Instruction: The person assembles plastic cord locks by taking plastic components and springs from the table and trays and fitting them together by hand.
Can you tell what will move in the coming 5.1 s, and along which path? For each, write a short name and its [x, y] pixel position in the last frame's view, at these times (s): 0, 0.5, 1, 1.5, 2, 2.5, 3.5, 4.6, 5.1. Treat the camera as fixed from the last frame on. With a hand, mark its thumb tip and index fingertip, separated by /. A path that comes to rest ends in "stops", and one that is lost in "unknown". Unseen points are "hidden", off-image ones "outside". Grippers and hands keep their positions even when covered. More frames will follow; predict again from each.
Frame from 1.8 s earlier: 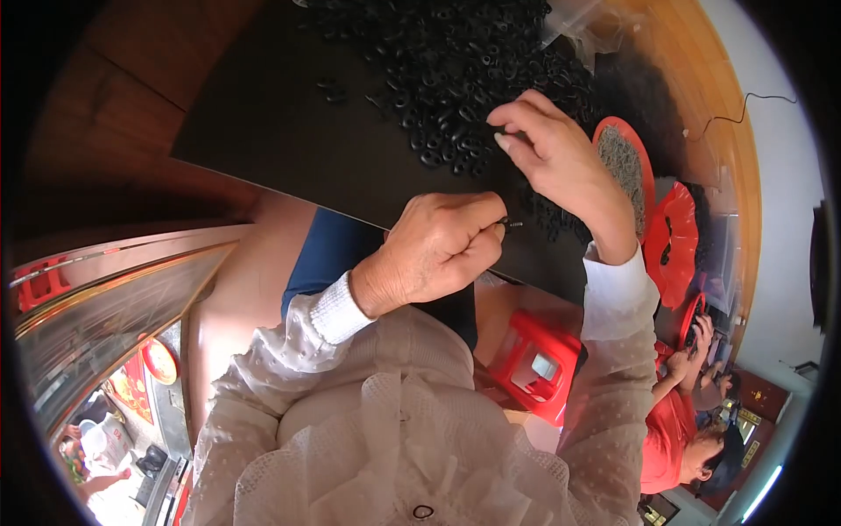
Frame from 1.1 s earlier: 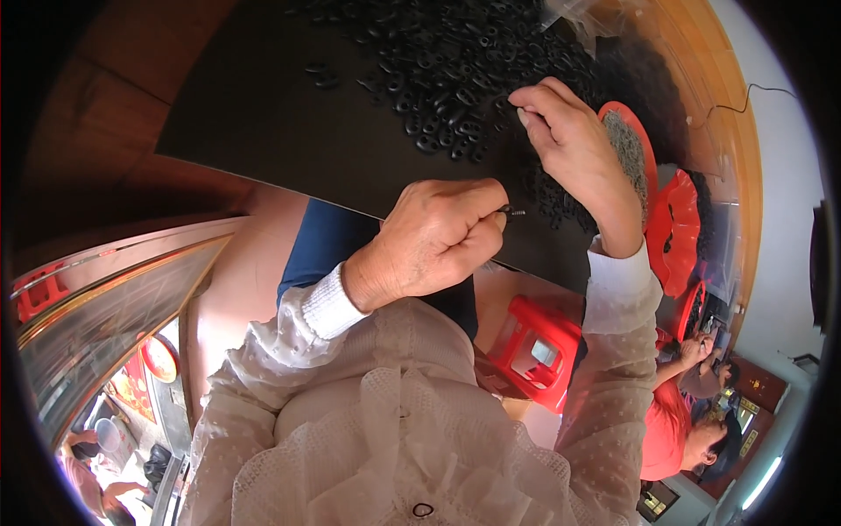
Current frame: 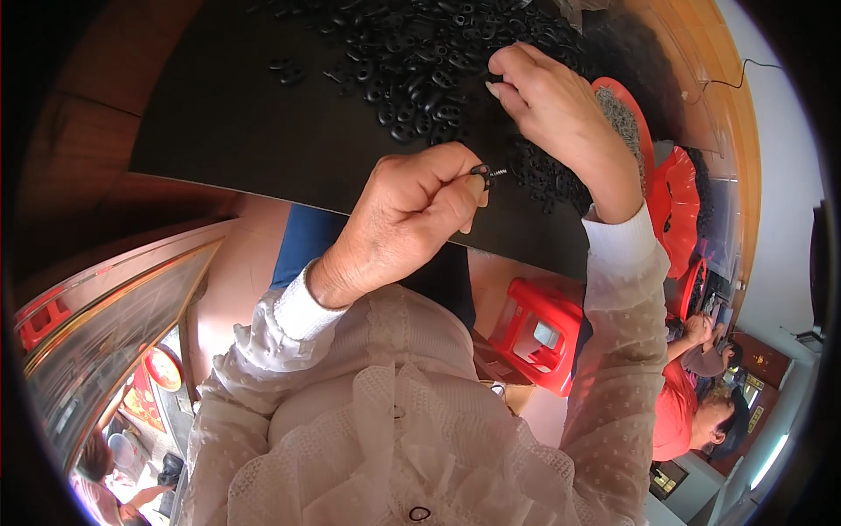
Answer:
black plastic cord lock plunger: [481, 174] [482, 187] [480, 193] [489, 193] [485, 195] [481, 182] [490, 176] hidden hidden
small metal spring: [499, 172] [500, 186] [498, 191] [506, 192] [502, 195] [499, 185] hidden hidden hidden
black oval cord lock housing: hidden hidden hidden hidden hidden hidden [508, 176] [506, 161] [494, 202]
left hand: [473, 177]/[477, 198] [465, 191]/[473, 208] [463, 196]/[471, 209] [469, 198]/[476, 207] [463, 206]/[471, 208] [466, 190]/[475, 204] [482, 184]/[481, 204] [468, 155]/[478, 158] [481, 182]/[485, 206]
right hand: [503, 84]/[508, 75] [520, 83]/[515, 74] [515, 89]/[504, 79] [492, 87]/[486, 73] [497, 99]/[491, 82] [480, 100]/[495, 94] [514, 163]/[513, 177] [492, 205]/[529, 158] [472, 228]/[509, 191]

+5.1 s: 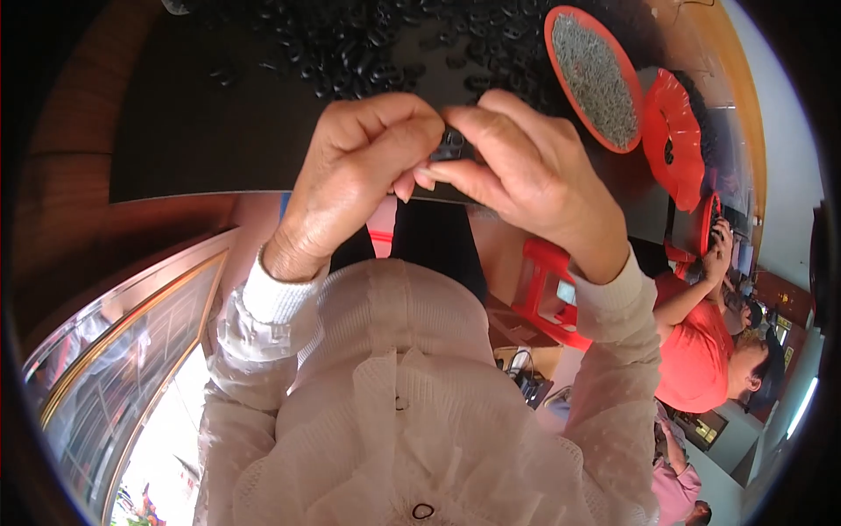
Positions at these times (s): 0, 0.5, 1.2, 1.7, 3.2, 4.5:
black oval cord lock housing: [449, 142] [451, 153] [448, 143] [444, 152] [454, 150] [436, 167]
left hand: [429, 124]/[440, 148] [422, 140]/[418, 172] [421, 138]/[427, 165] [414, 145]/[412, 175] [428, 153]/[412, 181] [407, 157]/[386, 177]
right hand: [434, 176]/[463, 126] [438, 181]/[469, 140] [436, 167]/[472, 147] [435, 174]/[472, 144] [449, 170]/[471, 174] [414, 191]/[465, 167]

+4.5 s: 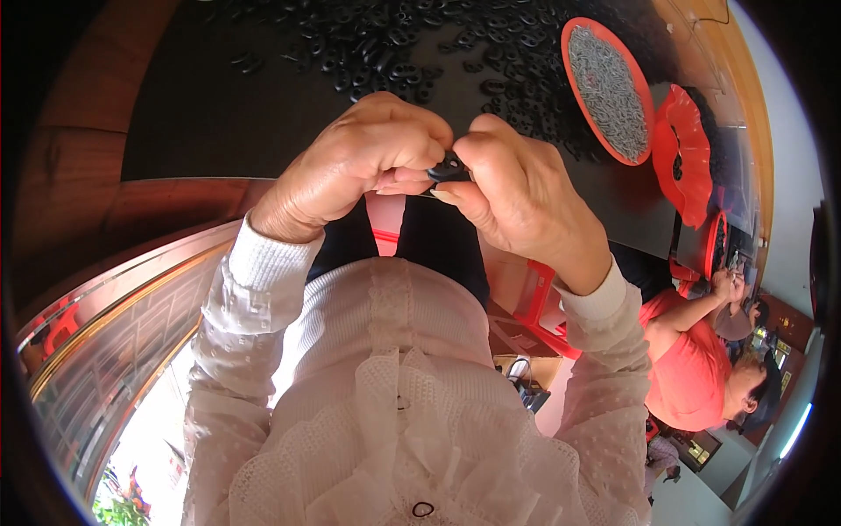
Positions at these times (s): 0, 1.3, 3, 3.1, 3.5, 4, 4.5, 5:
black oval cord lock housing: [449, 168] [452, 147] [470, 164] [470, 160] [462, 143] [450, 159] [453, 151] [457, 145]
left hand: [421, 157]/[400, 176] [425, 137]/[417, 162] [443, 158]/[423, 178] [443, 159]/[424, 180] [432, 135]/[434, 160] [420, 171]/[391, 172] [422, 150]/[400, 161] [437, 142]/[429, 173]
right hand: [426, 191]/[478, 170] [447, 174]/[473, 150] [457, 186]/[487, 160] [456, 184]/[487, 157] [449, 167]/[483, 139] [441, 180]/[471, 151] [444, 172]/[472, 160] [471, 161]/[473, 168]

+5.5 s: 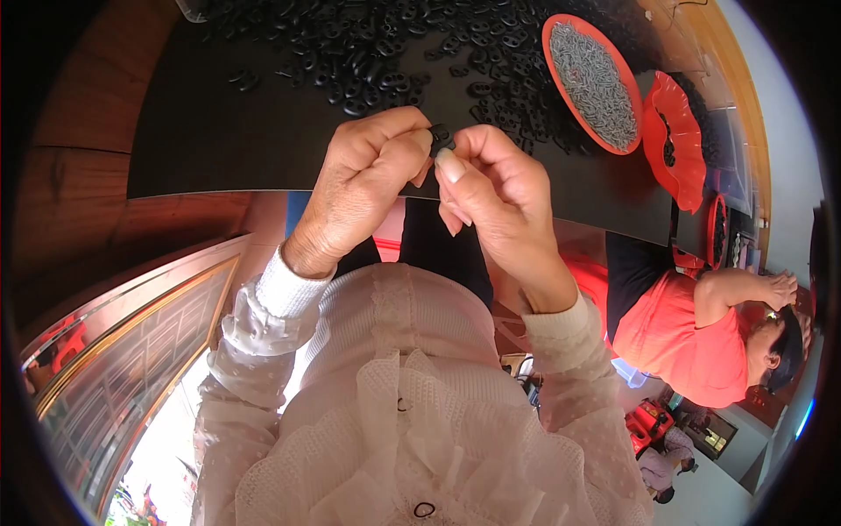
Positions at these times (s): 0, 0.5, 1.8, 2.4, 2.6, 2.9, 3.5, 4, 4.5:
left hand: [418, 141]/[426, 161] [403, 145]/[410, 166] [418, 161]/[403, 186] [410, 162]/[396, 188] [422, 171]/[406, 191] [434, 186]/[416, 198] [423, 192]/[408, 202] [408, 182]/[393, 196] [429, 173]/[408, 187]
right hand: [442, 159]/[447, 165] [428, 166]/[432, 174] [718, 163]/[704, 163] [448, 48]/[447, 32] [437, 75]/[432, 64] [495, 89]/[490, 67] [435, 83]/[436, 69] [425, 70]/[435, 63] [466, 60]/[461, 66]

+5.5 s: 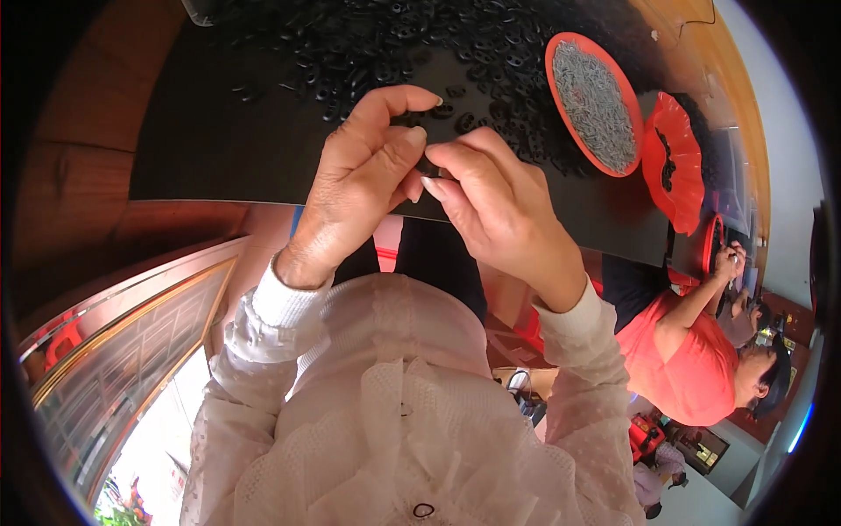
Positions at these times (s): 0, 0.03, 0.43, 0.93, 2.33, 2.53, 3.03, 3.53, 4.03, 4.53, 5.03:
black plastic cord lock plunger: [428, 167] [428, 167] [438, 167] [451, 166] [479, 179] [477, 177] [476, 173] [477, 171] [477, 168] [480, 148] [479, 146]
left hand: [418, 126]/[429, 103] [421, 128]/[432, 105] [436, 149]/[432, 171] [445, 178]/[436, 190] [458, 178]/[458, 185] stops
right hand: [437, 175]/[442, 151] [434, 176]/[441, 154] [451, 170]/[462, 176] [455, 154]/[461, 167] [590, 95]/[596, 95] [589, 104]/[596, 105] [600, 105]/[605, 108] [592, 111]/[597, 108] [605, 103]/[601, 103] [579, 109]/[568, 116] [491, 127]/[495, 134]

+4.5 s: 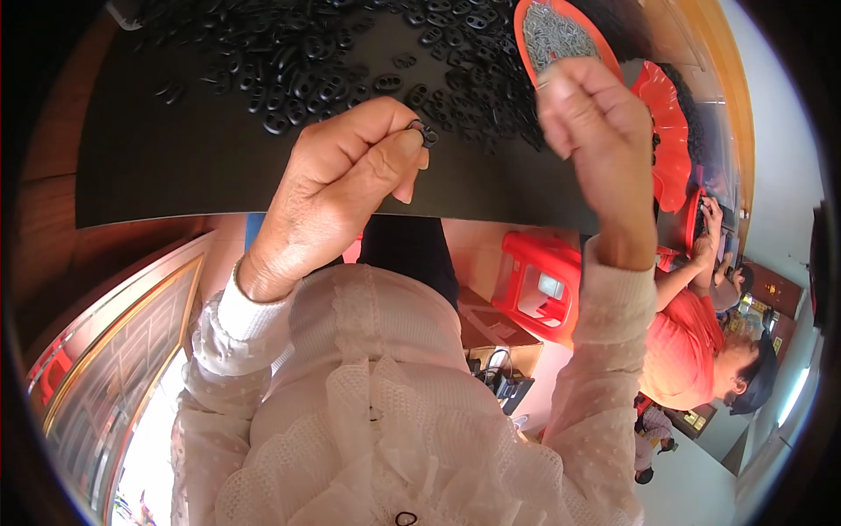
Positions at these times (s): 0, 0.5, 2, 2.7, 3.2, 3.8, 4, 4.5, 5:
black plastic cord lock plunger: [422, 133] [420, 130] [405, 179] [398, 169] [393, 173] [401, 162] [397, 158] [389, 155] hidden
small metal spring: hidden [431, 122] [422, 175] [413, 162] [409, 163] hidden hidden hidden hidden
black oval cord lock housing: hidden hidden [384, 80] [402, 81] [432, 148] [421, 150] [416, 147] [404, 144] [407, 140]
left hand: [410, 132]/[420, 152] [407, 132]/[412, 162] [384, 183]/[390, 191] [375, 178]/[389, 190] [373, 173]/[375, 200] [385, 168]/[382, 194] [384, 165]/[381, 192] [383, 160]/[384, 192] [374, 147]/[394, 171]
right hand: [550, 79]/[537, 86] [431, 107]/[439, 114] [406, 73]/[411, 62] [401, 78]/[426, 85] [425, 120]/[444, 153] [413, 135]/[442, 149] [408, 129]/[437, 145] [403, 131]/[425, 138] [404, 171]/[410, 115]

